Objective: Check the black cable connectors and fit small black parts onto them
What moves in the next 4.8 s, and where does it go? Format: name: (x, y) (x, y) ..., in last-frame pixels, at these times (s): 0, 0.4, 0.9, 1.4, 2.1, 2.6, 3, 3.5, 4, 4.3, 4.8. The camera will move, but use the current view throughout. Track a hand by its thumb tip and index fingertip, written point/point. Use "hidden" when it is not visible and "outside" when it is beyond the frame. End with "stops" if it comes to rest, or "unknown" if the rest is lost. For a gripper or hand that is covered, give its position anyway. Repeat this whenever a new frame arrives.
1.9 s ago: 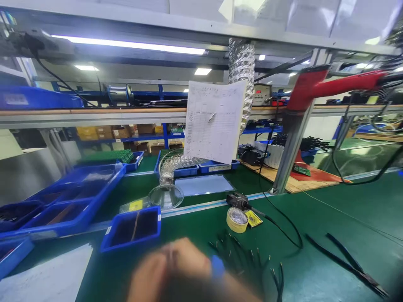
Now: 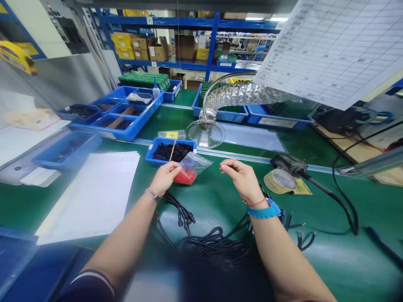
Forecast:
clear bag of red parts: (190, 169) (185, 166) stops
short black connector cable: hidden hidden hidden hidden hidden (172, 195) (186, 198) (185, 196) (185, 195) (186, 197) (185, 201)
pinch of small red parts: (222, 170) (218, 184) stops
left hand: (183, 168)/(182, 170) (179, 167)/(178, 169) (178, 167)/(178, 169) (176, 180)/(182, 179) (188, 212)/(190, 214) (184, 168)/(183, 159) (198, 184)/(197, 182) (200, 189)/(199, 188) (199, 191)/(198, 190) (200, 192)/(199, 192) (198, 186)/(199, 185)
right hand: (222, 167)/(220, 168) (220, 183)/(218, 187) (223, 180)/(218, 180) (222, 182)/(220, 185) (223, 182)/(221, 185) (224, 183)/(223, 186) (211, 180)/(211, 183) (204, 185)/(204, 189) (206, 189)/(204, 193) (204, 191)/(204, 193) (203, 189)/(198, 186)

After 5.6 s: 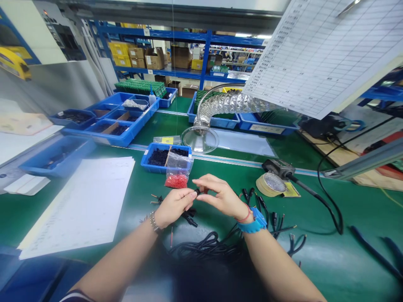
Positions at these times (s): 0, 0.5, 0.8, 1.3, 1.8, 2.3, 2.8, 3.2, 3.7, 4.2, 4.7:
short black connector cable: (177, 203) (173, 204) (130, 196) (131, 193) stops
short black connector cable: hidden hidden hidden hidden (166, 199) (181, 200) (183, 199) (185, 201) (184, 203) (182, 200) (185, 203)
left hand: (196, 192)/(190, 207) (189, 196)/(191, 196) (145, 192)/(147, 190) (187, 214)/(193, 213) (185, 178)/(188, 172) (197, 191)/(195, 190) (197, 192)/(196, 192) (199, 197)/(199, 196) (196, 190)/(195, 190) (198, 192)/(198, 191) (196, 193)/(198, 193)
right hand: (199, 196)/(192, 188) (196, 193)/(193, 192) (210, 180)/(208, 179) (219, 185)/(216, 189) (216, 187)/(215, 189) (205, 187)/(204, 190) (202, 190)/(201, 194) (203, 192)/(202, 196) (201, 191)/(197, 190) (203, 190)/(201, 190) (201, 195)/(196, 186)

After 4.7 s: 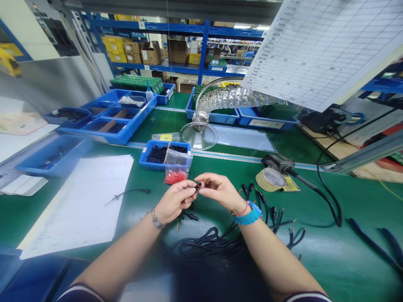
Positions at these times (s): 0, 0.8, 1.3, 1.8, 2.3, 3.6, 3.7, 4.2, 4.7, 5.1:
short black connector cable: (183, 200) (186, 200) (183, 202) (156, 193) (141, 186) (135, 182) stops
left hand: (196, 190)/(198, 189) (197, 190)/(197, 185) (193, 183)/(192, 188) (173, 186)/(176, 186) (162, 185)/(163, 183) (197, 190)/(194, 189) (196, 189)/(194, 190) (195, 194)/(195, 192) (195, 193)/(193, 191) (193, 188)/(192, 188)
right hand: (200, 192)/(195, 183) (204, 184)/(199, 183) (198, 191)/(191, 182) (195, 187)/(192, 184) (215, 173)/(213, 176) (198, 186)/(199, 189) (198, 186)/(198, 190) (200, 190)/(199, 193) (199, 191)/(199, 193) (195, 190)/(195, 192)

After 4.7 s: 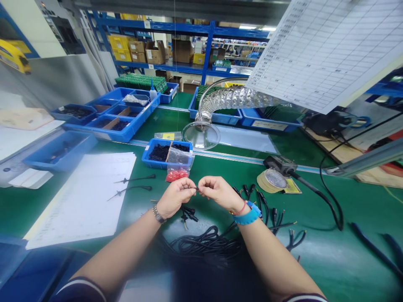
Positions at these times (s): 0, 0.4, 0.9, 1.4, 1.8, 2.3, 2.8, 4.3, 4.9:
short black connector cable: (182, 200) (184, 198) (184, 196) (180, 193) (181, 196) (178, 195) (143, 182) stops
left hand: (196, 191)/(195, 189) (195, 186)/(194, 186) (195, 186)/(195, 182) (193, 183)/(193, 190) (195, 185)/(193, 194) (195, 185)/(194, 194) (156, 180)/(157, 180) (194, 187)/(194, 185) (196, 187)/(195, 189)
right hand: (200, 189)/(200, 192) (197, 188)/(197, 190) (202, 185)/(196, 184) (203, 185)/(196, 179) (202, 187)/(198, 187) (200, 189)/(196, 185) (207, 176)/(204, 171) (209, 181)/(207, 184) (201, 185)/(200, 189)

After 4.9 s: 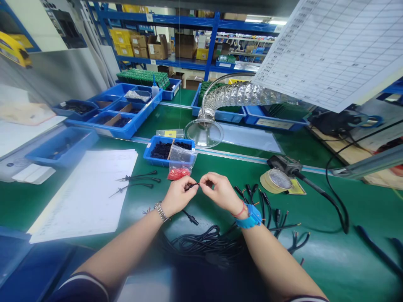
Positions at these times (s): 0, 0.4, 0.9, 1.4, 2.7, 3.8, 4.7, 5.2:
short black connector cable: (179, 193) (178, 192) (176, 190) (175, 192) (145, 179) (141, 180) stops
short black connector cable: (183, 211) (183, 211) (183, 211) (183, 211) (183, 211) (183, 193) (184, 193) (185, 198)
left hand: (198, 187)/(197, 188) (198, 190)/(200, 191) (197, 185)/(198, 183) (198, 187)/(197, 184) (163, 180)/(165, 176) (201, 186)/(200, 185) (200, 188)/(199, 187) (198, 183)/(198, 182)
right hand: (203, 185)/(202, 188) (204, 187)/(204, 191) (201, 184)/(201, 185) (205, 184)/(200, 183) (219, 171)/(216, 173) (206, 182)/(206, 186) (204, 187)/(204, 191) (204, 185)/(199, 184)

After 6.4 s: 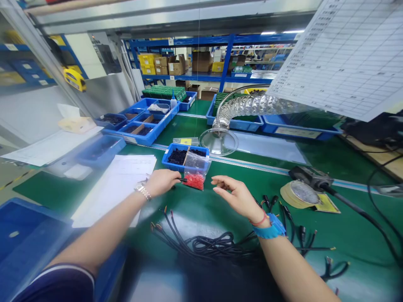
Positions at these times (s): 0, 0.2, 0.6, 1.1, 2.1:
short black connector cable: (155, 185) (155, 185) (155, 185) (163, 177) (232, 209)
short black connector cable: (158, 177) (158, 177) (157, 177) (162, 172) (232, 209)
short black connector cable: (162, 179) (162, 179) (160, 180) (165, 175) (231, 208)
short black connector cable: (160, 182) (159, 182) (158, 183) (164, 177) (232, 208)
short black connector cable: (167, 180) (161, 179) (159, 180) (164, 174) (223, 201)
left hand: (181, 182)/(182, 181) (171, 181)/(172, 182) (153, 186)/(160, 177) (165, 174)/(166, 178) (236, 214)/(238, 200)
right hand: (215, 190)/(210, 182) (217, 189)/(212, 183) (217, 189)/(213, 183) (209, 192)/(205, 182) (217, 208)/(213, 204)

